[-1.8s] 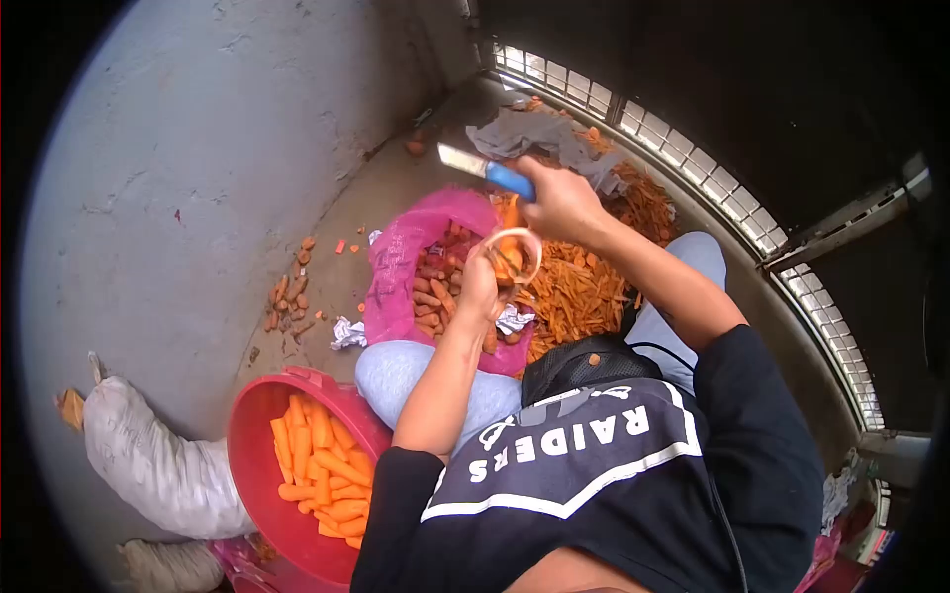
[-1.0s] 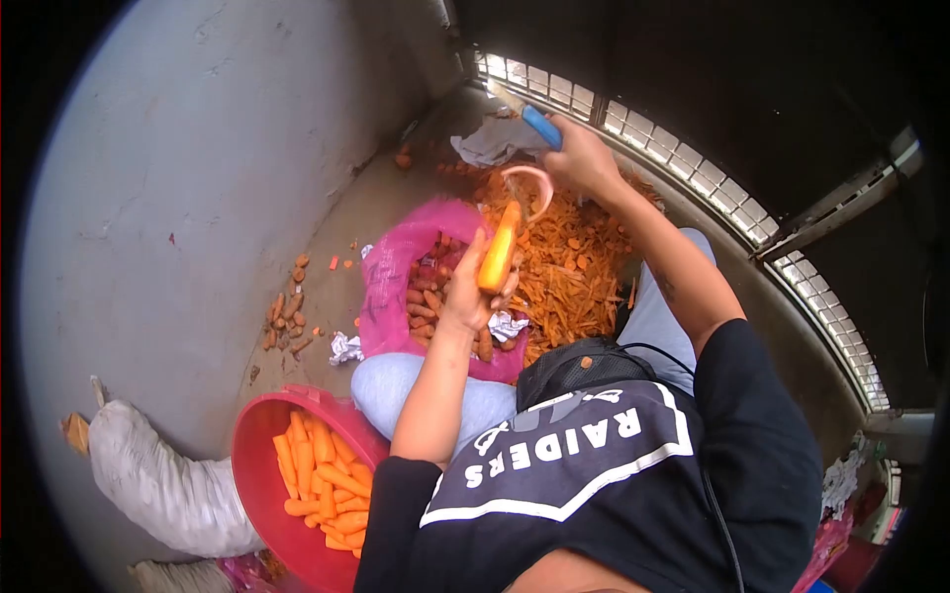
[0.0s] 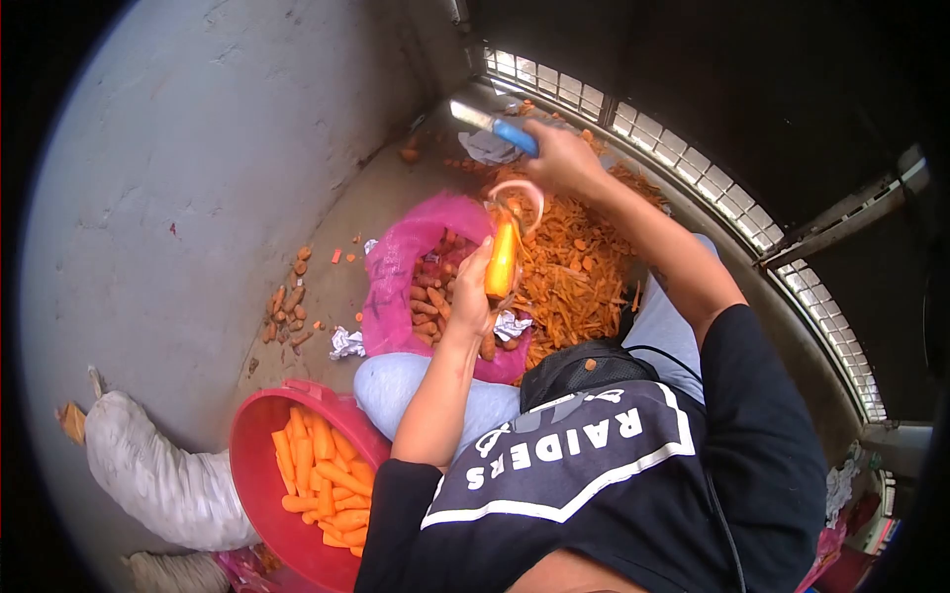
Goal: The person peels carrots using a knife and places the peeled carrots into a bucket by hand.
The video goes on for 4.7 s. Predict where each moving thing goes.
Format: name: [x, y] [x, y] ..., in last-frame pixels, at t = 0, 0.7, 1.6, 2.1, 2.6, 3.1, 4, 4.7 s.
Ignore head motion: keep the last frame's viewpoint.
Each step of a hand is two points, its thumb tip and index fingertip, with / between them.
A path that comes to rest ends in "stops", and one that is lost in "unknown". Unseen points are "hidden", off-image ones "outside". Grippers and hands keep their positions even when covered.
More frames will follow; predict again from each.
blue-handled knife: [499, 127] [497, 177] [531, 130] [494, 185] [548, 109] [510, 178] [555, 117] [502, 162]
pale pink peeler: [520, 203] [520, 258] [534, 207] [519, 263] [551, 169] [528, 261] [547, 185] [523, 245]
long carrot: [502, 255] [510, 237] [515, 245] [510, 241] [521, 248] [517, 238] [513, 238] [511, 257]
left hand: [484, 240]/[510, 254] [494, 236]/[518, 233] [491, 226]/[525, 241] [493, 239]/[521, 238] [497, 237]/[523, 259] [502, 234]/[527, 235] [492, 226]/[530, 228] [496, 235]/[521, 243]
right hand: [529, 162]/[525, 140] [532, 209]/[532, 185] [554, 172]/[556, 154] [529, 211]/[530, 192] [569, 147]/[574, 129] [540, 211]/[540, 190] [563, 157]/[566, 142] [530, 198]/[530, 184]

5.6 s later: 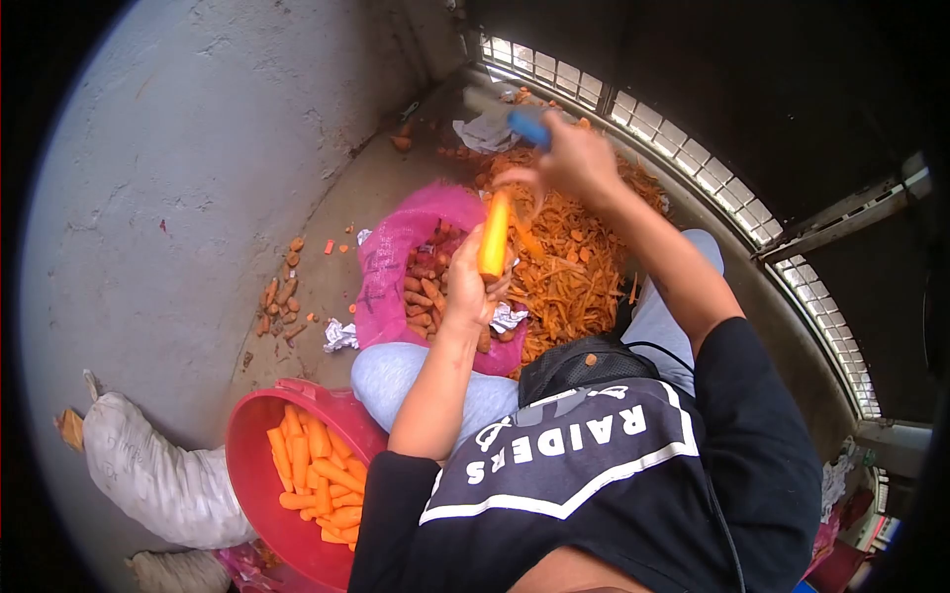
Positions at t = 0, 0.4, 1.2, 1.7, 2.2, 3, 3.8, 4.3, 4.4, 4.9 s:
blue-handled knife: [514, 119] [509, 138] [560, 94] [562, 87] [541, 89] [523, 115] [479, 194] [561, 71] [565, 88] [514, 118]
pale pink peeler: [521, 188] [524, 222] [560, 162] [557, 159] [544, 161] [534, 195] [513, 276] [559, 135] [554, 157] [532, 199]
long carrot: [494, 236] [505, 237] [511, 243] [503, 243] [505, 247] [512, 250] [499, 250] [507, 244] [511, 240] [514, 252]
left hand: [476, 227]/[501, 240] [482, 226]/[517, 238] [488, 234]/[517, 255] [485, 230]/[528, 235] [498, 240]/[516, 226] [518, 249]/[515, 223] [471, 240]/[507, 235] [487, 232]/[526, 239] [488, 230]/[525, 234] [496, 235]/[521, 229]
right hand: [540, 157]/[547, 137] [543, 172]/[544, 154] [582, 129]/[587, 111] [579, 122]/[588, 104] [568, 124]/[574, 106] [555, 153]/[557, 133] [521, 225]/[516, 196] [582, 108]/[592, 92] [575, 129]/[583, 117] [547, 158]/[550, 140]

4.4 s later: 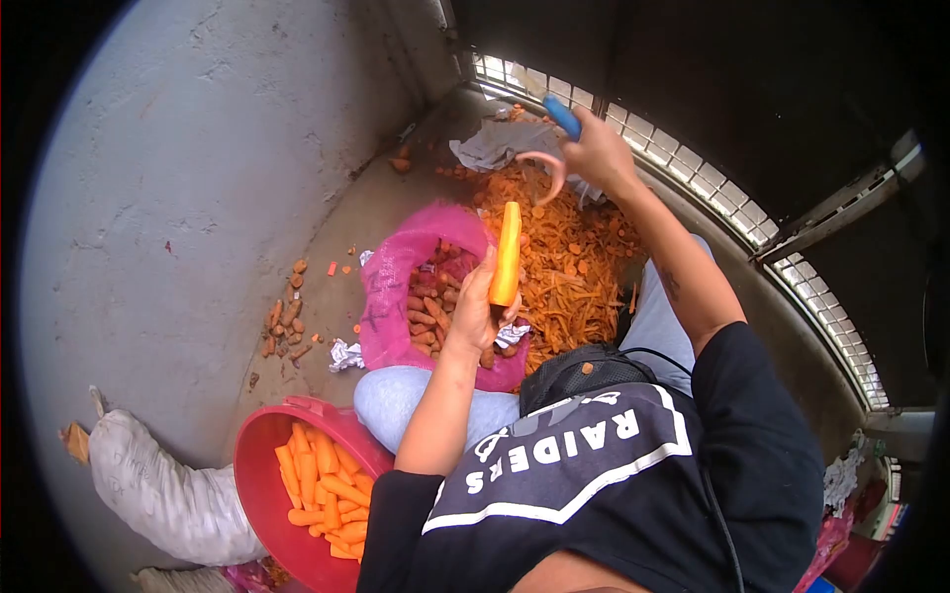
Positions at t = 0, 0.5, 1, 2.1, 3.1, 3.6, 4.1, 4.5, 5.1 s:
blue-handled knife: [552, 105] [505, 137] [511, 165] [540, 120] [527, 134] [570, 138] [516, 182] [555, 116] [556, 213]
pale pink peeler: [545, 173] [526, 215] [522, 255] [551, 182] [540, 213] [566, 214] [529, 266] [541, 181] [566, 235]
long carrot: [506, 255] [510, 267] [508, 264] [520, 267] [513, 276] [489, 258] [489, 261] [488, 264] [494, 235]
left hand: [484, 246]/[520, 249] [492, 251]/[516, 245] [491, 255]/[517, 263] [503, 257]/[526, 275] [494, 262]/[528, 273] [469, 248]/[505, 251] [478, 245]/[497, 253] [473, 249]/[502, 256] [500, 249]/[489, 225]
right hand: [563, 144]/[571, 133] [538, 175]/[540, 157] [537, 205]/[538, 183] [568, 160]/[572, 133] [561, 173]/[565, 156] [578, 184]/[578, 172] [541, 222]/[539, 200] [557, 159]/[571, 142] [551, 211]/[542, 236]

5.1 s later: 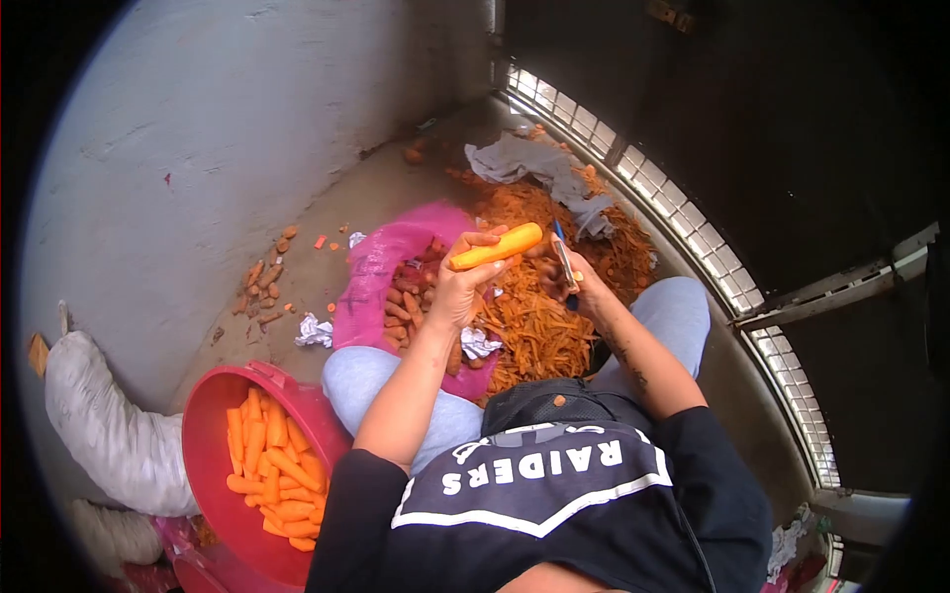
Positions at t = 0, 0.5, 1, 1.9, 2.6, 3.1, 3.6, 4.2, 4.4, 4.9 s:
blue-handled knife: [560, 240] [556, 238] [529, 246] [527, 252] [540, 268] [543, 270] [523, 277] [521, 293] [523, 296] [537, 290]
pale pink peeler: [564, 264] [558, 307] [542, 313] [553, 306] [561, 279] [549, 268] [534, 296] [532, 318] [535, 324] [550, 319]
long carrot: [497, 248] [514, 268] [482, 238] [482, 245] [465, 227] [450, 251] [413, 282] [291, 472] stops
left hand: [499, 263]/[495, 237] [502, 293]/[513, 276] [490, 244]/[472, 225] [496, 244]/[479, 229] [470, 223]/[459, 218] [424, 240]/[467, 233] [379, 296]/[382, 280] [223, 503]/[204, 510] [208, 520]/[195, 521] [284, 394]/[273, 389]
right hand: [555, 237]/[540, 259] [533, 262]/[531, 248] [534, 251]/[526, 276] [536, 252]/[538, 289] [550, 252]/[538, 286] [546, 260]/[539, 282] [524, 268]/[531, 301] [518, 292]/[525, 316] [522, 293]/[536, 318] [539, 290]/[547, 315]

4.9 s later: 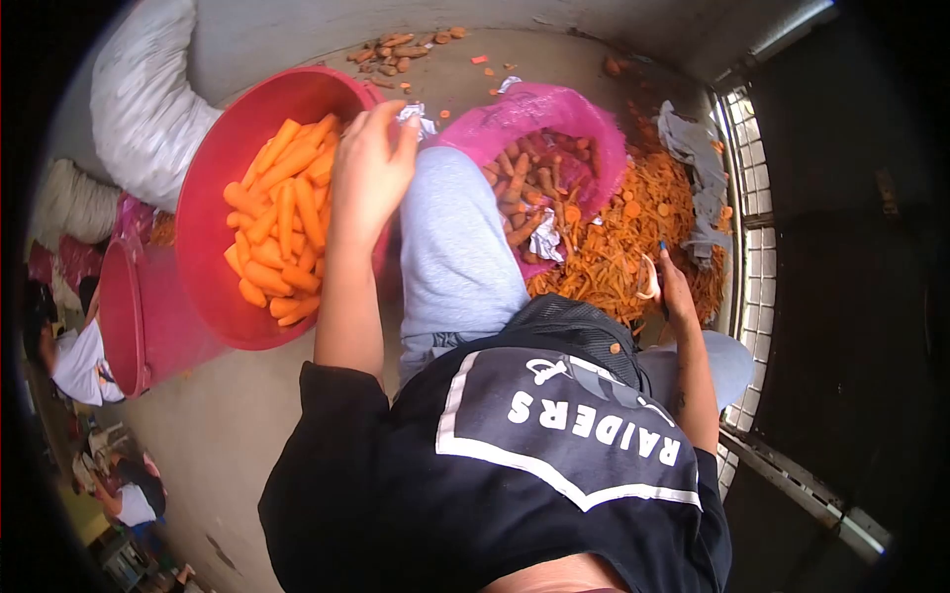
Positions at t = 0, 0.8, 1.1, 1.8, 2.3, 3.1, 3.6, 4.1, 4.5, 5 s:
blue-handled knife: [661, 249] [672, 253] [671, 257] [666, 262] [668, 256] [689, 224] [672, 213] [675, 210] [675, 208] [659, 225]
pale pink peeler: [649, 279] [659, 280] [659, 283] [655, 287] [656, 281] [667, 279] [657, 264] [665, 258] [667, 255] [649, 255]
thick carrot: hidden hidden hidden hidden [577, 162] [648, 180] [650, 176] [651, 171] [654, 173] [690, 147]
left hand: [414, 119]/[400, 109] [528, 149]/[525, 156] [487, 148]/[478, 149] [545, 171]/[549, 145] [566, 141]/[572, 152] [636, 184]/[640, 170] [637, 173]/[642, 166] [643, 169]/[646, 164] [647, 170]/[649, 167] [685, 152]/[683, 139]
right hand: [664, 251]/[648, 273] [674, 253]/[657, 275] [674, 256]/[660, 278] [669, 262]/[652, 282] [672, 256]/[652, 275] [691, 227]/[674, 253] [677, 220]/[652, 241] [683, 215]/[660, 239] [685, 212]/[662, 238] [664, 225]/[642, 242]

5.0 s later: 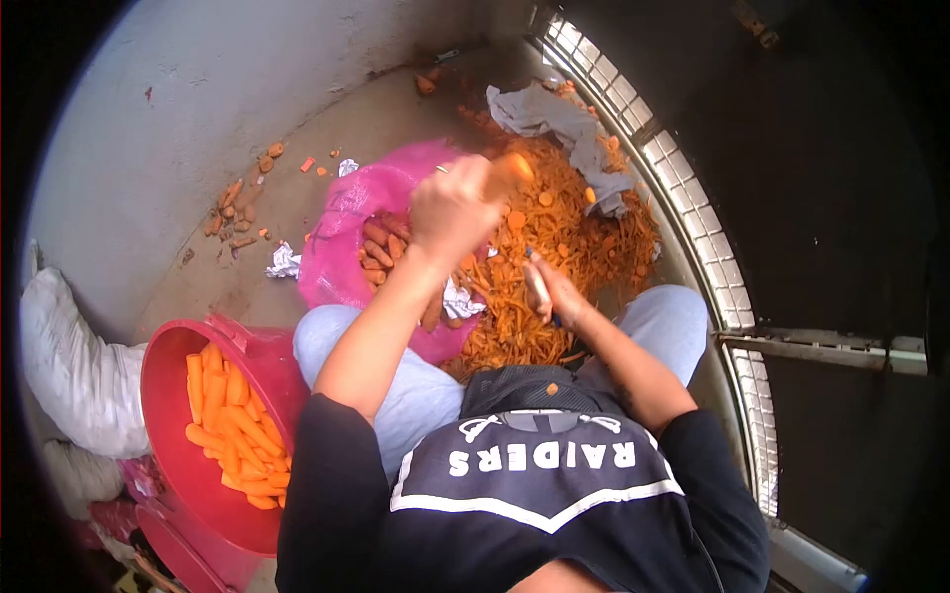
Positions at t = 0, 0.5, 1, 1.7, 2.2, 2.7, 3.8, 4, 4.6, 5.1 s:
blue-handled knife: [530, 255] [573, 235] [587, 175] [548, 211] [509, 231] [526, 242] [586, 249] [697, 230] [832, 224] [789, 233]
pale pink peeler: [537, 292] [553, 255] [565, 251] [544, 293] [521, 318] [528, 325] [563, 344] [630, 338] [726, 337] [693, 359]
thick carrot: [497, 179] [478, 234] [516, 257] [523, 269] [509, 274] [518, 281] [539, 301] [595, 294] [663, 296] [660, 293]
left hand: [496, 187]/[483, 177] [469, 198]/[494, 219] [511, 220]/[534, 227] [517, 242]/[544, 248] [500, 246]/[529, 250] [515, 251]/[538, 260] [536, 268]/[568, 274] [595, 260]/[627, 265] [672, 253]/[702, 252] [669, 251]/[701, 259]
right hand: [535, 253]/[523, 283] [562, 228]/[553, 254] [577, 201]/[586, 202] [566, 243]/[577, 222] [544, 268]/[557, 241] [555, 276]/[566, 251] [590, 290]/[609, 267] [681, 272]/[697, 255] [806, 278]/[809, 254] [777, 292]/[808, 264]

